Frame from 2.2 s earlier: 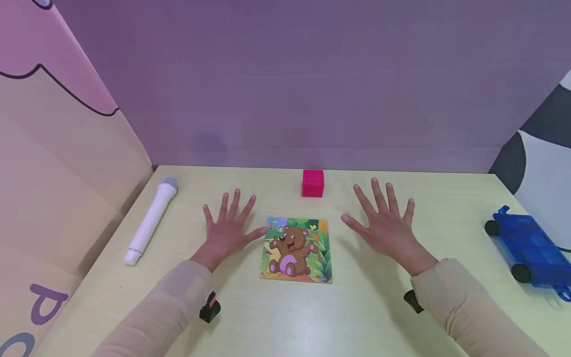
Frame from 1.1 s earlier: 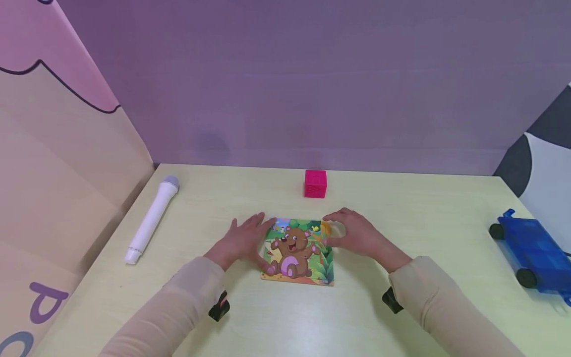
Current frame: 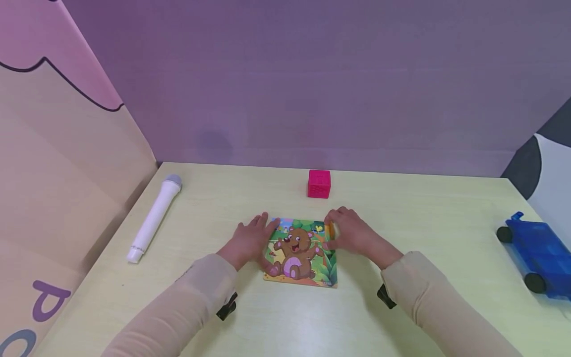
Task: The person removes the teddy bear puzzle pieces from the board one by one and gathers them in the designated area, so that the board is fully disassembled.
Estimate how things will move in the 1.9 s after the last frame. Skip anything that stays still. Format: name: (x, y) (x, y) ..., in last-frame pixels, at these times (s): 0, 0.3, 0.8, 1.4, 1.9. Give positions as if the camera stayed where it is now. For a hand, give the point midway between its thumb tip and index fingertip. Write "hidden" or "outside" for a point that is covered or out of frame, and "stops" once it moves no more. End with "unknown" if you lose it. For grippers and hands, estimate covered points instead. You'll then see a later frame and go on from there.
corner puzzle piece with yellow flower: (321, 230) (321, 230) (323, 229) (322, 230) (334, 229)
right hand: (334, 234) (334, 236) (337, 233) (335, 233) (350, 229)

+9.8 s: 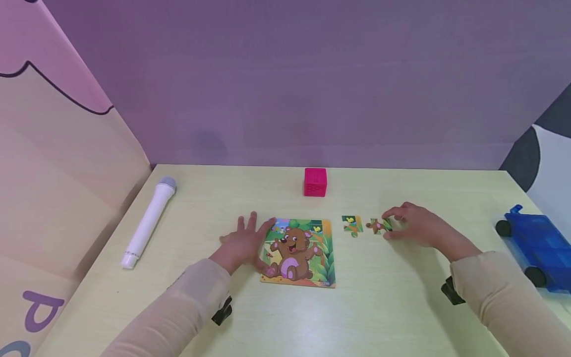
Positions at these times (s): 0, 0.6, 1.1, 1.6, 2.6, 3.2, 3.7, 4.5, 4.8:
corner puzzle piece with green leaves: (321, 270) (321, 270) (321, 270) (321, 270) (320, 267) (322, 267) (326, 262) (363, 238) (377, 233)
right hand: (390, 227) (373, 230) (344, 250) (332, 266) (332, 271) (334, 272) (341, 264) (375, 240) (387, 236)

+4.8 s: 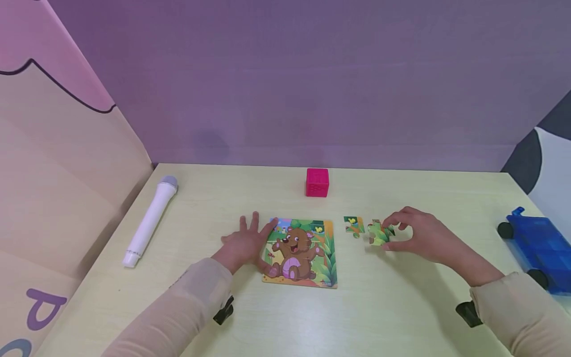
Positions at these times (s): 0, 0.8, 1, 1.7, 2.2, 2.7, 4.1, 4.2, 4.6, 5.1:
corner puzzle piece with green leaves: (379, 234) (404, 228) (407, 228) (411, 229) stops
right hand: (389, 237) (415, 231) (418, 230) (421, 232) (407, 224) (371, 228) (320, 237) stops

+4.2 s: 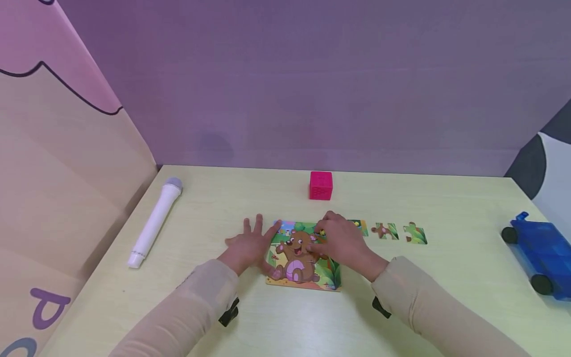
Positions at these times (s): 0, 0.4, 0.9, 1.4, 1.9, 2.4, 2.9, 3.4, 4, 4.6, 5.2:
edge puzzle piece with bear forehead: (304, 232) (304, 232) (304, 232) (304, 232) (304, 232) (304, 231) (305, 232) (309, 233) (351, 240) (362, 256) (362, 257)
right hand: (322, 240) (323, 239) (323, 237) (322, 238) (324, 238) (324, 240) (319, 239) (325, 237) (362, 242) (374, 257) (373, 255)

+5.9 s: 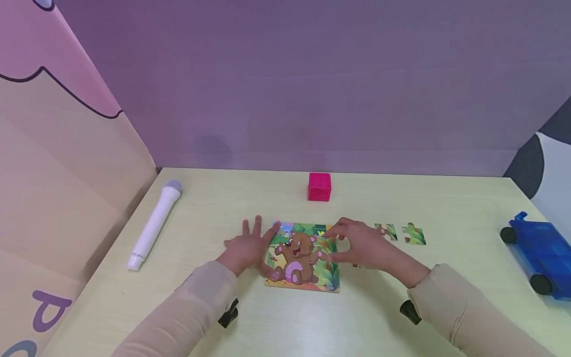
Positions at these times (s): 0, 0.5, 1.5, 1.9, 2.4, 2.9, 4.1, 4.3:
brown center puzzle piece with bear chest: (302, 254) (302, 254) (303, 251) (310, 246) (341, 247) (376, 247) (397, 260) (397, 260)
right hand: (335, 247) (319, 254) (319, 251) (326, 245) (354, 246) (389, 249) (409, 260) (404, 251)

